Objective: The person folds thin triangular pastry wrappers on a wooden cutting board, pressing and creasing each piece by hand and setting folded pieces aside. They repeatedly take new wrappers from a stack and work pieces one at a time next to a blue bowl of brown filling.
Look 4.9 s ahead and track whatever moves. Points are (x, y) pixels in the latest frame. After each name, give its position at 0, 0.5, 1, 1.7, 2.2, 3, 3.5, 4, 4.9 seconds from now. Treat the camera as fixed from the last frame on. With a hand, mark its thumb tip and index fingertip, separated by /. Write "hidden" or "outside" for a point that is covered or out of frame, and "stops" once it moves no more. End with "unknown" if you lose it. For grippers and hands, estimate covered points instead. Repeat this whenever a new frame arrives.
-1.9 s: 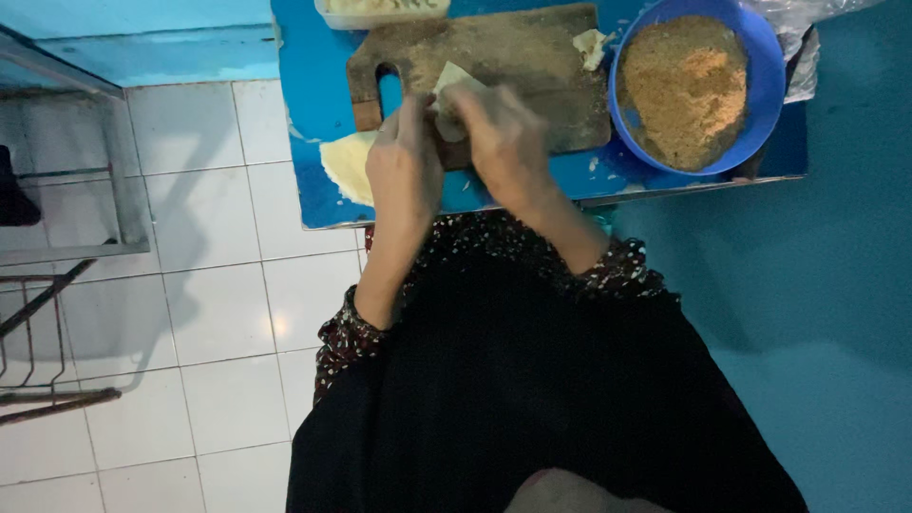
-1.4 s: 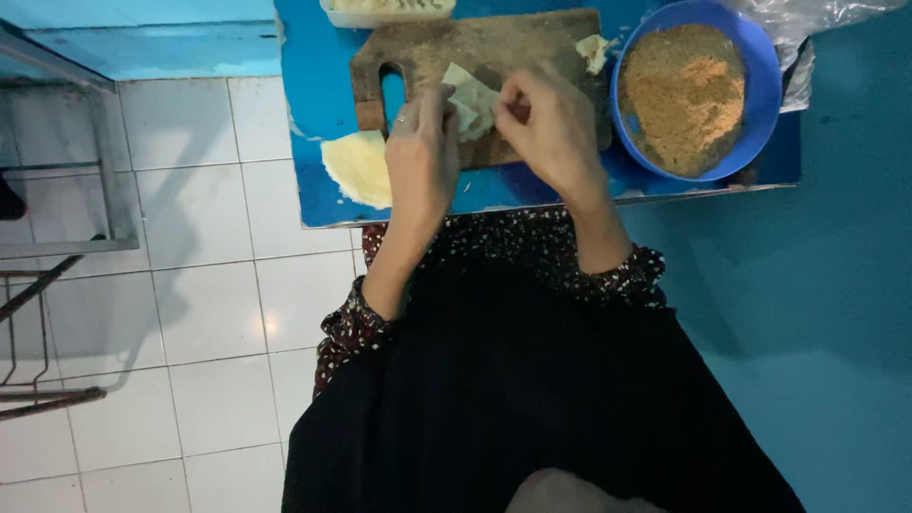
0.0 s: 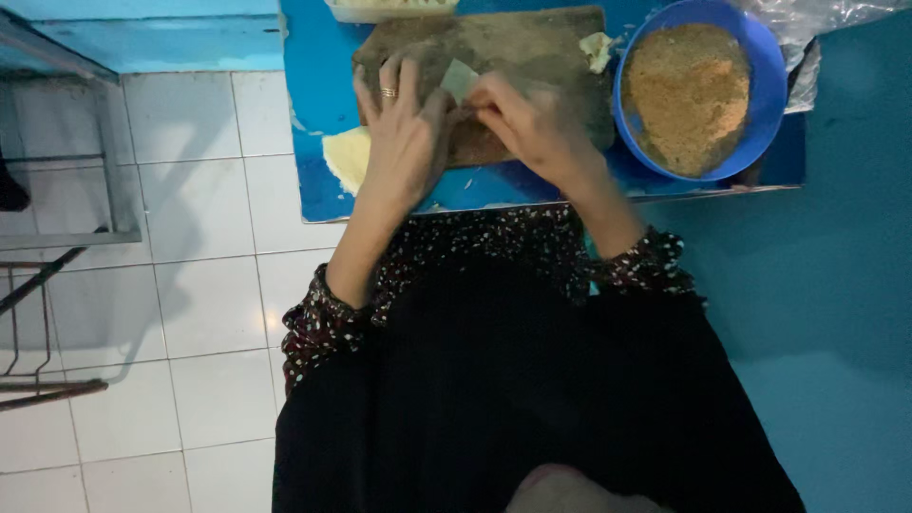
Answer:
thin triangular pastry wrapper: (460, 86) (460, 87) (461, 93) (460, 81) (463, 67) (448, 127) (444, 135) hidden hidden
stack of pale yellow pastry wrappers: (346, 157) (346, 157) (346, 157) (346, 157) (346, 157) (346, 157) (346, 157) (378, 173) (403, 194)
left hand: (447, 118)/(444, 100) (446, 113)/(438, 90) (448, 114)/(436, 91) (447, 93)/(443, 75) (380, 103)/(344, 75) (428, 146)/(405, 115) (451, 145)/(436, 124) (363, 161)/(349, 142) (335, 134)/(323, 120)
right hand: (474, 117)/(477, 92) (478, 107)/(480, 95) (478, 107)/(491, 99) (473, 91)/(476, 75) (468, 13)/outside (456, 127)/(461, 109) (453, 141)/(457, 121) (482, 56)/(482, 31) (423, 197)/(401, 177)

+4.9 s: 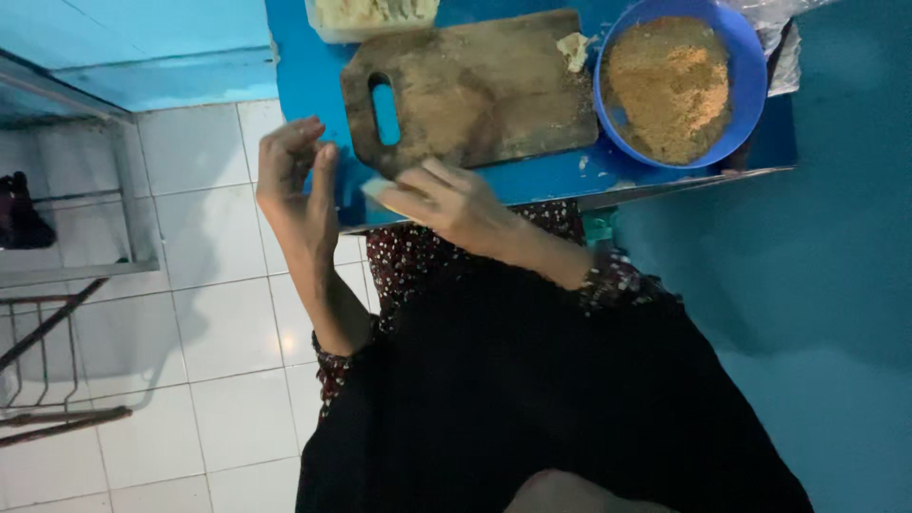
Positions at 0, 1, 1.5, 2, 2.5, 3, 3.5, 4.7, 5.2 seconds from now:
stack of pale yellow pastry wrappers: (388, 197) (447, 139) (408, 154) (396, 156) (422, 151) (420, 156) (414, 160) (422, 155) (428, 158)
thin triangular pastry wrapper: hidden (442, 109) (510, 82) (446, 107) (453, 102) stops
thin triangular pastry wrapper: hidden hidden hidden hidden hidden hidden (458, 138) (457, 112) (457, 112)
left hand: (328, 149)/(317, 135) (424, 141)/(418, 112) (399, 148)/(376, 118) (384, 164)/(363, 131) (437, 168)/(405, 130) (430, 163)/(412, 147) (410, 160)/(392, 141) (401, 162)/(388, 129) (428, 168)/(411, 140)
right hand: (418, 204)/(394, 186) (459, 131)/(462, 111) (526, 65)/(518, 59) (466, 122)/(459, 100) (456, 158)/(455, 143) (455, 164)/(456, 148) (479, 137)/(480, 127) (442, 167)/(446, 149) (456, 166)/(459, 155)

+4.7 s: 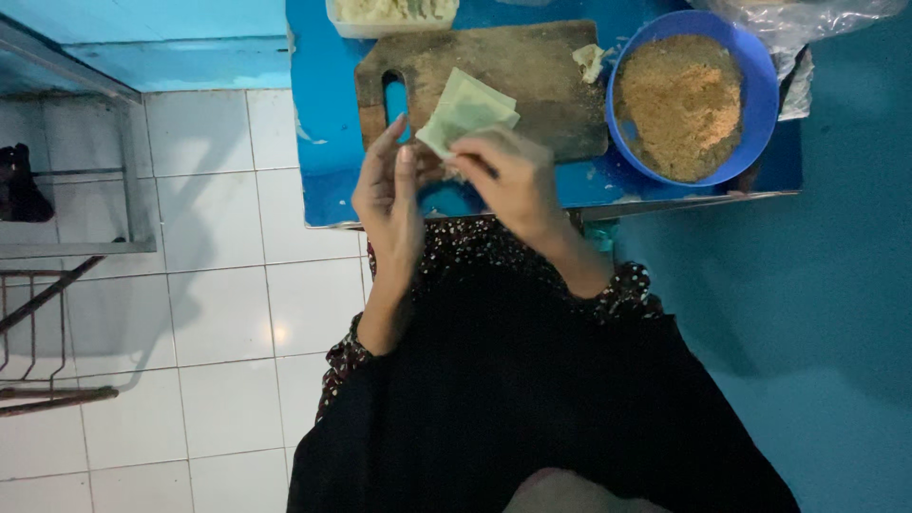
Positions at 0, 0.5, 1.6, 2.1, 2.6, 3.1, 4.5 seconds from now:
stack of pale yellow pastry wrappers: (435, 147) (440, 150) (351, 159) stops
thin triangular pastry wrapper: hidden (455, 144) (474, 114) stops
left hand: (412, 152)/(402, 119) (438, 162)/(423, 132) (456, 166)/(454, 135) (474, 152)/(471, 134) (482, 152)/(474, 129) (484, 151)/(471, 131) (473, 150)/(468, 131)
right hand: (452, 160)/(458, 143) (466, 161)/(470, 150) (490, 156)/(483, 117) unknown

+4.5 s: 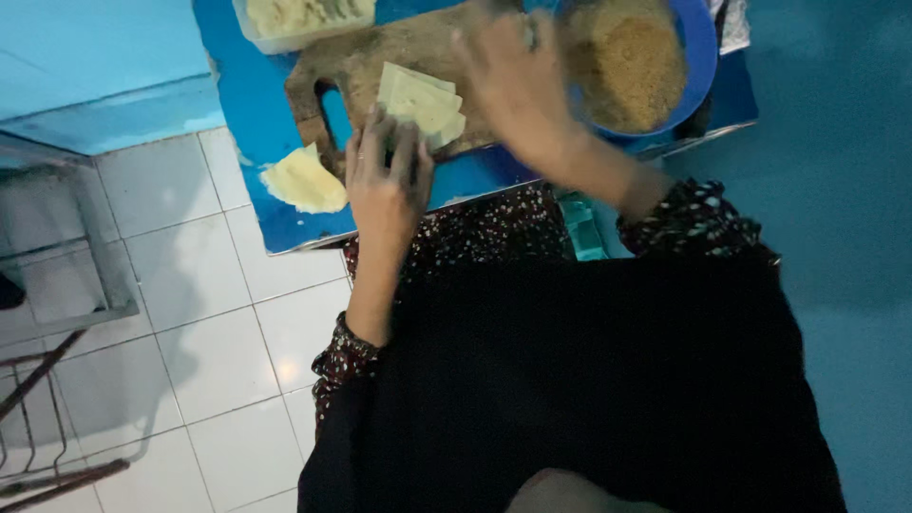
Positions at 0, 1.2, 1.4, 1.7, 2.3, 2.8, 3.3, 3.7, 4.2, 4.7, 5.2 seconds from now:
thin triangular pastry wrapper: (419, 107) (419, 107) (419, 107) (419, 107) (402, 96) (395, 88) (401, 85) (399, 83) (398, 79) (394, 75) (395, 71)
left hand: (420, 145)/(410, 126) (392, 149)/(374, 141) (389, 149)/(377, 142) (396, 142)/(386, 142) (406, 130)/(396, 112) (405, 129)/(394, 123) (395, 148)/(394, 126) (400, 112)/(387, 103) (390, 121)/(383, 104) (393, 104)/(384, 98) (395, 95)/(382, 91)
right hand: (498, 67)/(467, 31) (501, 81)/(519, 26) (423, 138)/(418, 112) (459, 109)/(458, 91) (448, 114)/(455, 87) (434, 111)/(439, 80) (440, 132)/(430, 112) (426, 112)/(437, 101) (435, 118)/(432, 102) (423, 95)/(429, 82) (429, 84)/(431, 76)

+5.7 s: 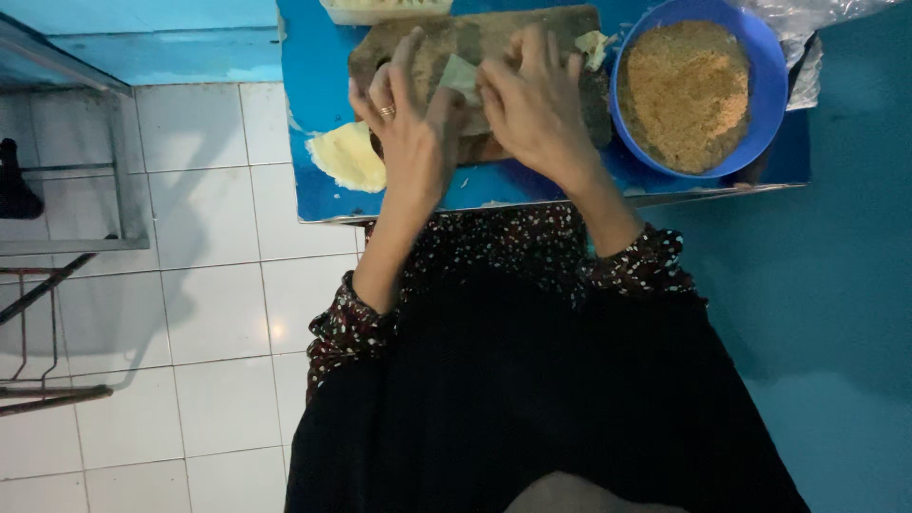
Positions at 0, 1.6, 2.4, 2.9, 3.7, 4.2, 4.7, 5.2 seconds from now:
left hand: (452, 106)/(450, 101) (456, 121)/(453, 121) (443, 136)/(429, 134) (439, 128)/(428, 127) (459, 118)/(457, 101) (452, 129)/(458, 115) (456, 106)/(443, 89) (455, 100)/(447, 84)
right hand: (483, 89)/(492, 79) outside (653, 110)/(668, 100) (478, 122)/(465, 95) (491, 112)/(495, 101) (497, 138)/(488, 110) (485, 99)/(495, 90) (495, 91)/(506, 83)

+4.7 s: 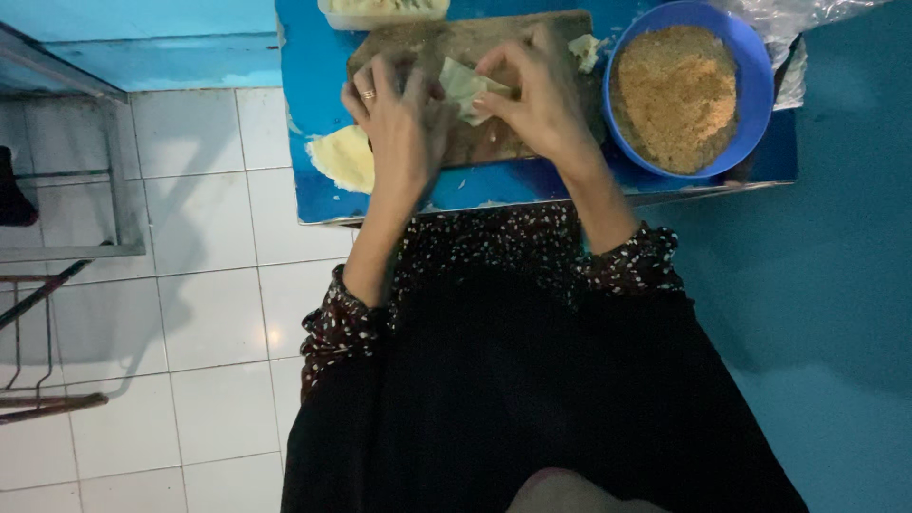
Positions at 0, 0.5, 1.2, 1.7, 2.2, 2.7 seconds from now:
thin triangular pastry wrapper: (472, 91) (464, 85) (463, 73) (466, 59) outside hidden
left hand: (449, 106)/(437, 89) (448, 101)/(440, 85) (435, 79)/(432, 62) (425, 38)/(402, 23) (443, 113)/(430, 84) (486, 38)/(478, 12)
right hand: (478, 99)/(488, 90) (488, 92)/(498, 84) (487, 70)/(494, 65) (478, 17)/outside outside unknown

